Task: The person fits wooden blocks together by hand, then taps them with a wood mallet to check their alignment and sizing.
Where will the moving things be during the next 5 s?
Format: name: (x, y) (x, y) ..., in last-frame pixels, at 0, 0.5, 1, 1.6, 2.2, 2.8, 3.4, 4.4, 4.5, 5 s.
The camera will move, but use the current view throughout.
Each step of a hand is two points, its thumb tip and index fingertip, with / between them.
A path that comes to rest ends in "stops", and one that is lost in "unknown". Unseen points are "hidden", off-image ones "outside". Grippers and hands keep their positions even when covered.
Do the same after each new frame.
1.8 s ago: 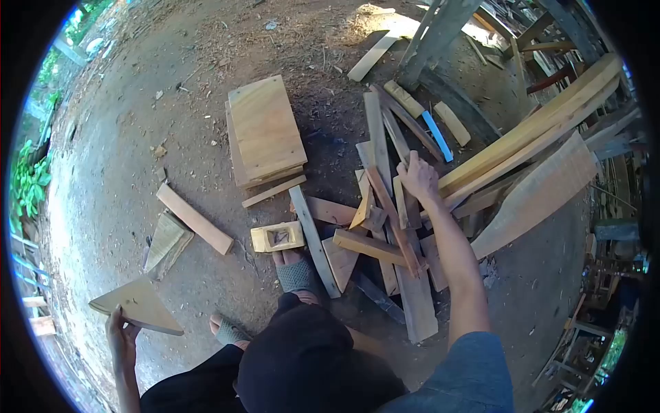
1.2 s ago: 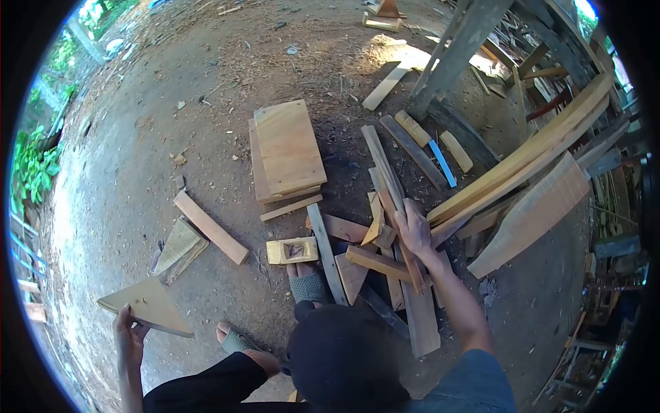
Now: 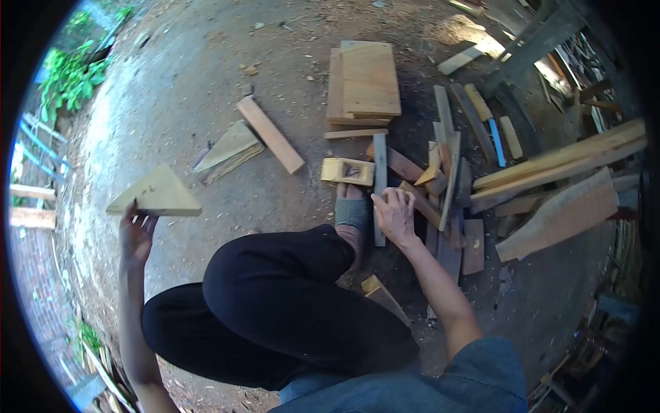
yellow triangular wood block with nail: (158, 194) (157, 197) (148, 192) (145, 193) (144, 192) (147, 192) (153, 188) (124, 178) (109, 186) (95, 218)
brown triangular wood block: (396, 211) (396, 211) (396, 211) (396, 211) (396, 211) (423, 195) (382, 176) (117, 137) (103, 153) (122, 152)
flat grey wooden slat: (379, 188) (390, 188) (384, 189) (395, 185) (465, 214) (465, 214) (465, 214) hidden hidden hidden
left hand: (131, 201)/(137, 200) (132, 200)/(141, 198) (122, 202)/(131, 200) (121, 203)/(127, 202) (120, 202)/(126, 200) (124, 201)/(130, 200) (128, 201)/(137, 195) (105, 195)/(113, 183) (99, 194)/(106, 182) (98, 202)/(105, 185)
right hand: (376, 209)/(376, 198) (388, 202)/(392, 196) (394, 213)/(393, 197) (387, 206)/(388, 201) (416, 218)/(423, 201) (446, 206)/(447, 196) (423, 197)/(418, 186) (136, 144)/(143, 127) (123, 160)/(126, 136) (134, 142)/(133, 116)

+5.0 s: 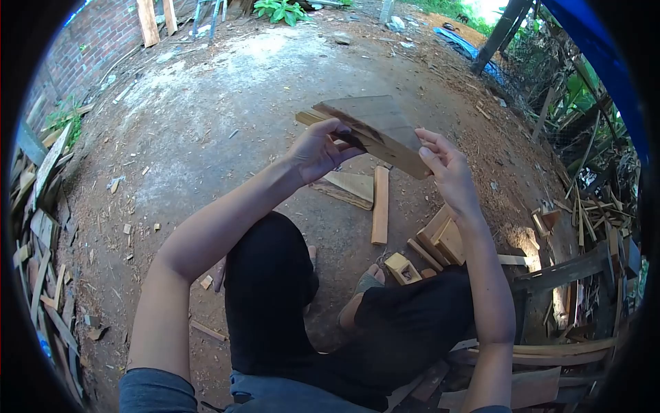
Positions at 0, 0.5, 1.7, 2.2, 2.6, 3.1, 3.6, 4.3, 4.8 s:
yellow triangular wood block with nail: (318, 119) (325, 129) (384, 144) (397, 150) (390, 153) (386, 161) (393, 169) (355, 195) (336, 187)
brown triangular wood block: (376, 126) (388, 134) (378, 168) (370, 170) (365, 171) (360, 173) (378, 193) (337, 228) (337, 228)
left hand: (345, 122)/(354, 123) (351, 143)/(363, 132) (358, 161)/(379, 123) (347, 126)/(373, 133) (356, 120)/(369, 130) (357, 129)/(359, 141) (355, 148)/(360, 155) (323, 200)/(315, 175) (335, 191)/(332, 196)
right hand: (419, 149)/(418, 133) (412, 169)/(421, 143) (429, 187)/(436, 151) (432, 185)/(427, 176) (423, 191)/(418, 180) (404, 202)/(414, 163) (412, 183)/(402, 174) (376, 191)/(368, 188) (403, 190)/(399, 189)

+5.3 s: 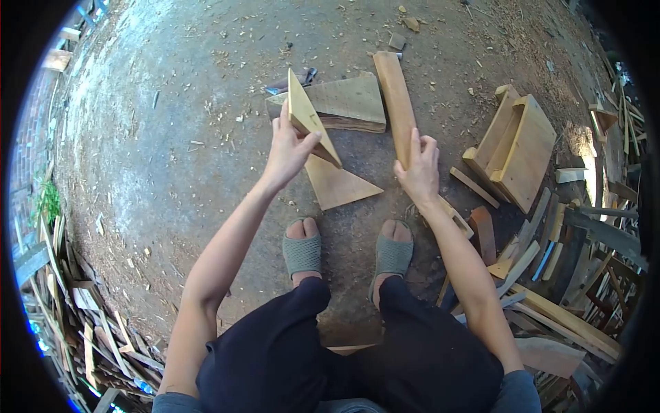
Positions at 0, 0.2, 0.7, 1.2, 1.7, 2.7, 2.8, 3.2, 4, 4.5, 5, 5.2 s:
yellow triangular wood block with nail: (309, 119) (311, 115) (320, 97) (325, 98) (312, 91) (325, 98) (332, 99) (333, 111) (321, 96) (318, 104) (330, 110) (331, 111)
long reddish wooden mallet stick: (398, 112) (409, 120) (353, 101) (346, 88) (348, 111) (340, 103) (351, 98) (376, 105) (350, 108) (343, 111) (362, 99) (362, 97)
left hand: (318, 133)/(297, 104) (313, 116)/(278, 86) (315, 84)/(306, 71) (312, 86)/(316, 82) (313, 90)/(315, 77) (310, 78)/(336, 87) (311, 82)/(335, 90) (314, 105)/(321, 92) (324, 97)/(329, 94) (330, 114)/(309, 95) (329, 114)/(310, 99) (311, 100)/(318, 91)
right hand: (396, 161)/(415, 131) (419, 170)/(430, 145) (371, 160)/(384, 129) (371, 158)/(383, 125) (382, 173)/(391, 143) (382, 159)/(391, 131) (381, 163)/(391, 136) (391, 165)/(404, 144) (379, 162)/(390, 137) (381, 171)/(390, 142) (387, 166)/(399, 136) (388, 163)/(400, 133)

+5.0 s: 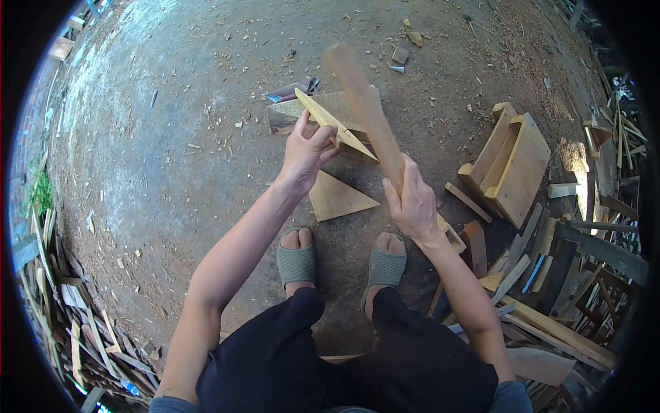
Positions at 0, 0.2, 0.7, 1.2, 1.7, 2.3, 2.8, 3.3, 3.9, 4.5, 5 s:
yellow triangular wood block with nail: (332, 122) (334, 124) (325, 96) (342, 112) (346, 112) (344, 112) (339, 108) (339, 134) (328, 115) (314, 117) (307, 110)
long reddish wooden mallet stick: (370, 116) (371, 114) (364, 116) (377, 124) (392, 107) (368, 116) (385, 114) (390, 127) (356, 121) (346, 127) (347, 133)
left hand: (332, 126)/(312, 109) (314, 111)/(321, 102) (338, 103)/(320, 76) (337, 105)/(327, 77) (339, 105)/(331, 81) (337, 107)/(330, 84) (337, 115)/(318, 90) (307, 126)/(310, 104) (323, 133)/(329, 113) (293, 104)/(297, 115) (285, 79)/(289, 98)
right hand: (387, 181)/(400, 152) (388, 178)/(401, 149) (386, 172)/(396, 146) (383, 185)/(400, 160) (384, 178)/(403, 154) (382, 176)/(397, 149) (385, 177)/(402, 152) (389, 186)/(406, 162) (366, 186)/(382, 157) (371, 192)/(386, 161) (364, 196)/(377, 168)

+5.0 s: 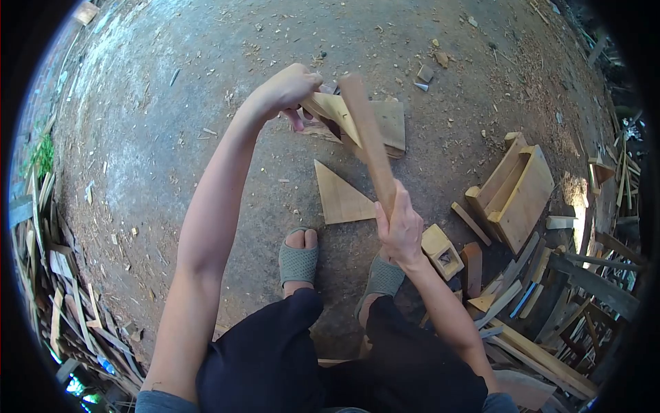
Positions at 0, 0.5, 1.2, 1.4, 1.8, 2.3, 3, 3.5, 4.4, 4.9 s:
yellow triangular wood block with nail: (336, 114) (346, 129) (377, 110) (380, 113) (349, 95) (373, 116) (374, 116) (368, 107) (357, 116) (359, 132)
long reddish wooden mallet stick: (370, 141) (382, 156) (397, 141) (408, 127) (389, 123) (409, 107) (415, 108) (393, 121) (393, 137) (387, 120)
left hand: (320, 79)/(319, 99) (341, 119)/(336, 88) (399, 108)/(380, 97) (387, 132)/(386, 116) (339, 83)/(342, 70) (362, 83)/(356, 89) (371, 86)/(351, 90) (369, 83)/(355, 88) (366, 134)/(361, 130) (352, 133)/(354, 130)
right hand: (378, 205)/(394, 180) (388, 214)/(403, 190) (391, 195)/(409, 175) (403, 193)/(423, 170) (393, 191)/(414, 164) (404, 179)/(427, 151) (407, 179)/(429, 154) (403, 180)/(418, 158) (383, 190)/(401, 171) (397, 194)/(419, 166)

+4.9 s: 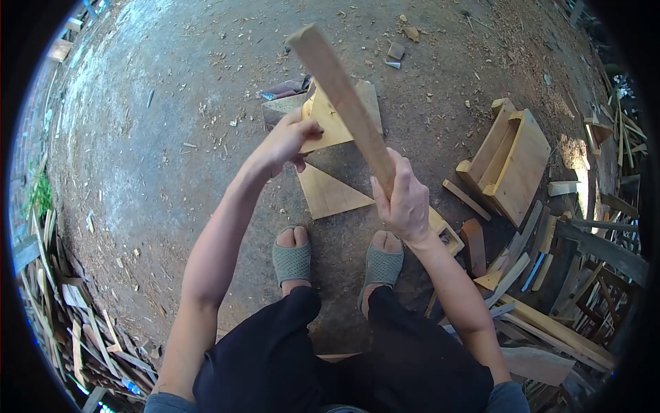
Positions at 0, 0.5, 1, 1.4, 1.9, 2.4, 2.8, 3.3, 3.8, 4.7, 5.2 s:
yellow triangular wood block with nail: (327, 122) (317, 120) (330, 134) (310, 123) (324, 111) (304, 97) (315, 109) (325, 127) (315, 118) (282, 121) (285, 121)
long reddish wooden mallet stick: (350, 105) (346, 119) (407, 121) (355, 123) (358, 128) (365, 122) (339, 97) (340, 116) (370, 96) (414, 118) (409, 132)
left hand: (318, 124)/(323, 121) (310, 127)/(313, 116) (307, 145)/(316, 134) (283, 124)/(305, 124) (323, 98)/(319, 94) (276, 41)/(295, 64) (278, 49)/(284, 50) (281, 59)/(290, 62) (271, 66)/(281, 71) (249, 94)/(265, 88) (238, 107)/(262, 103)
right hand: (374, 180)/(391, 147) (373, 175)/(382, 146) (412, 165)/(426, 145) (378, 181)/(389, 150) (369, 183)/(383, 157) (372, 186)/(388, 158) (355, 189)/(375, 154) (370, 191)/(383, 158) (372, 194)/(391, 159) (422, 162)/(438, 141) (324, 207)/(329, 172)

